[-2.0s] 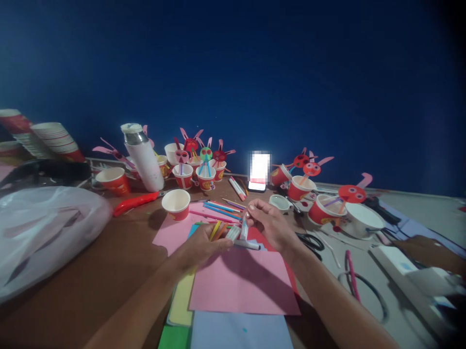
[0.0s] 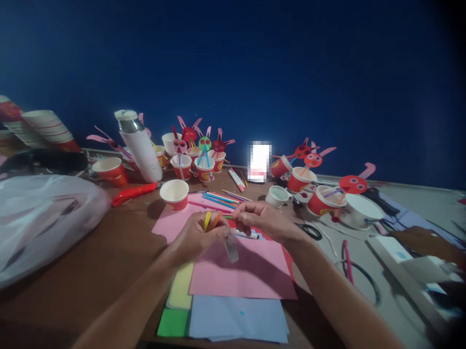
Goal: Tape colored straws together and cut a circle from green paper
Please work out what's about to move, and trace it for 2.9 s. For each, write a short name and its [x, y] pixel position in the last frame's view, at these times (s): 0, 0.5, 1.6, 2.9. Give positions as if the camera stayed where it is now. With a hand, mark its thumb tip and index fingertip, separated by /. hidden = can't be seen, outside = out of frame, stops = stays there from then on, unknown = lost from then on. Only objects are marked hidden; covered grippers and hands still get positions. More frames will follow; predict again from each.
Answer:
bunch of yellow and orange straws: [207, 226] [197, 218] [198, 230] [207, 244]
roll of clear tape: [231, 249] [214, 239] [237, 240] [236, 230]
left hand: [230, 228]/[226, 235] [220, 216]/[218, 226] [214, 209]/[221, 214] [225, 220]/[225, 227]
right hand: [239, 215]/[236, 221] [228, 216]/[218, 225] [233, 214]/[234, 220] [234, 217]/[231, 219]

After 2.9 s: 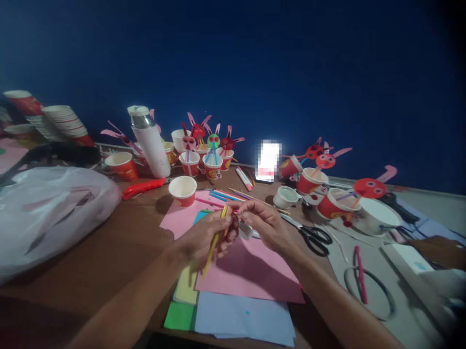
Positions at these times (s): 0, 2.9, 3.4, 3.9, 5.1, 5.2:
bunch of yellow and orange straws: [215, 241] hidden hidden [169, 239] [222, 246] [223, 249]
right hand: [243, 215]/[240, 217] [249, 206]/[246, 212] [248, 209]/[246, 214] [248, 206]/[247, 210] [246, 207]/[241, 209] [244, 211]/[239, 212]

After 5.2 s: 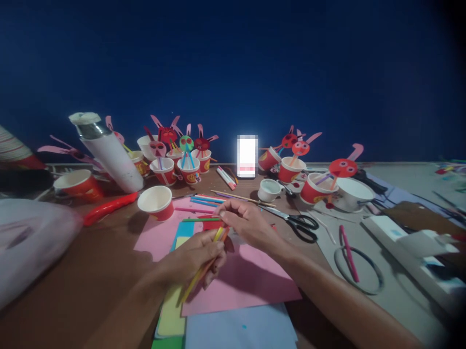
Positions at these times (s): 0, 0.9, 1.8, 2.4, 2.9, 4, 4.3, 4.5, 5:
bunch of yellow and orange straws: [204, 265] [197, 254] [197, 254] [198, 255] [197, 252] [199, 251] [196, 253] [197, 252] [197, 261]
left hand: [228, 242]/[225, 255] [220, 236]/[221, 245] [215, 231]/[217, 234] [221, 231]/[218, 232] [221, 231]/[217, 235] [222, 233]/[220, 241] [221, 233]/[215, 247] [221, 232]/[220, 238] [226, 244]/[220, 262]
right hand: [224, 215]/[218, 217] [221, 218]/[217, 222] [230, 212]/[222, 213] [225, 215]/[219, 216] [224, 214]/[215, 215] [224, 215]/[214, 217] [223, 215]/[214, 217] [225, 212]/[217, 213] [218, 221]/[213, 225]

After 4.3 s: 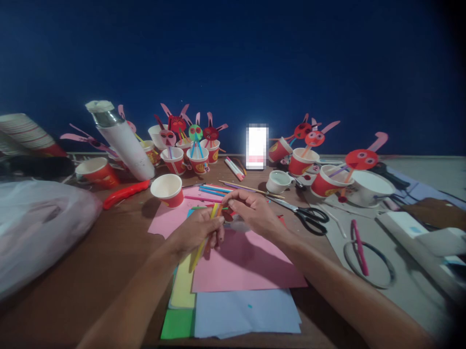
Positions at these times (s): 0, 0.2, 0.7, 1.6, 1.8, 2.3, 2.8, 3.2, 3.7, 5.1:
roll of clear tape: [240, 225] [242, 225] [239, 227] [241, 231] [237, 235] [234, 236] [232, 237] [231, 237] [233, 233] [237, 236]
left hand: [229, 219]/[223, 233] [229, 219]/[229, 225] [234, 230]/[228, 246] [229, 236]/[230, 204] [228, 235]/[229, 203] [227, 233]/[230, 204] [227, 235]/[234, 206] [227, 230]/[233, 204] [223, 226]/[228, 202] [226, 233]/[229, 206]
right hand: [232, 203]/[223, 204] [234, 200]/[226, 201] [227, 209]/[221, 212] [225, 210]/[224, 214] [223, 214]/[221, 214] [220, 215]/[220, 216] [220, 219]/[215, 218] [224, 222]/[213, 217] [222, 214]/[212, 206] [222, 219]/[216, 216]

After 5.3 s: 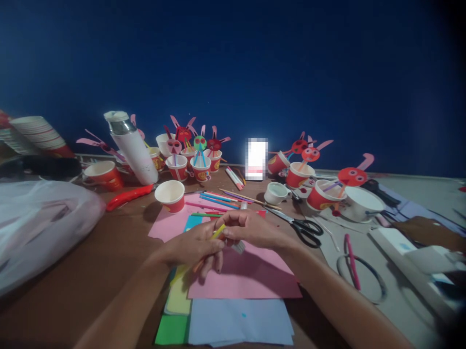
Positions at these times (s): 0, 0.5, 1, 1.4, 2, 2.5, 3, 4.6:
bunch of yellow and orange straws: [202, 251] [200, 255] [200, 256] [196, 250] [191, 244] [187, 241] [192, 237] [194, 232]
roll of clear tape: [237, 246] [239, 249] [236, 249] [237, 246] [228, 242] [231, 249] [239, 250] [236, 245]
left hand: [229, 244]/[235, 221] [231, 248]/[238, 229] [230, 248]/[234, 243] [227, 242]/[229, 237] [222, 232]/[220, 233] [221, 230]/[213, 240] [224, 224]/[218, 233] [218, 218]/[223, 207]
right hand: [223, 232]/[217, 231] [227, 238]/[215, 236] [226, 239]/[217, 233] [228, 236]/[215, 216] [225, 235]/[213, 208] [225, 230]/[215, 215] [226, 226]/[225, 224] [231, 203]/[234, 221]

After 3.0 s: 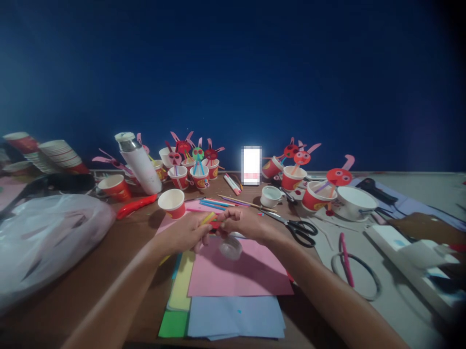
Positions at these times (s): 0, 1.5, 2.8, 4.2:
bunch of yellow and orange straws: [189, 238] [192, 235] [196, 249] [196, 244]
roll of clear tape: [230, 248] [228, 244] [229, 242] [228, 238]
left hand: [217, 225]/[212, 234] [213, 221]/[219, 211] [220, 227]/[223, 229] [220, 224]/[221, 227]
right hand: [218, 227]/[218, 225] [223, 207]/[227, 223] [219, 218]/[220, 228] [220, 218]/[218, 214]

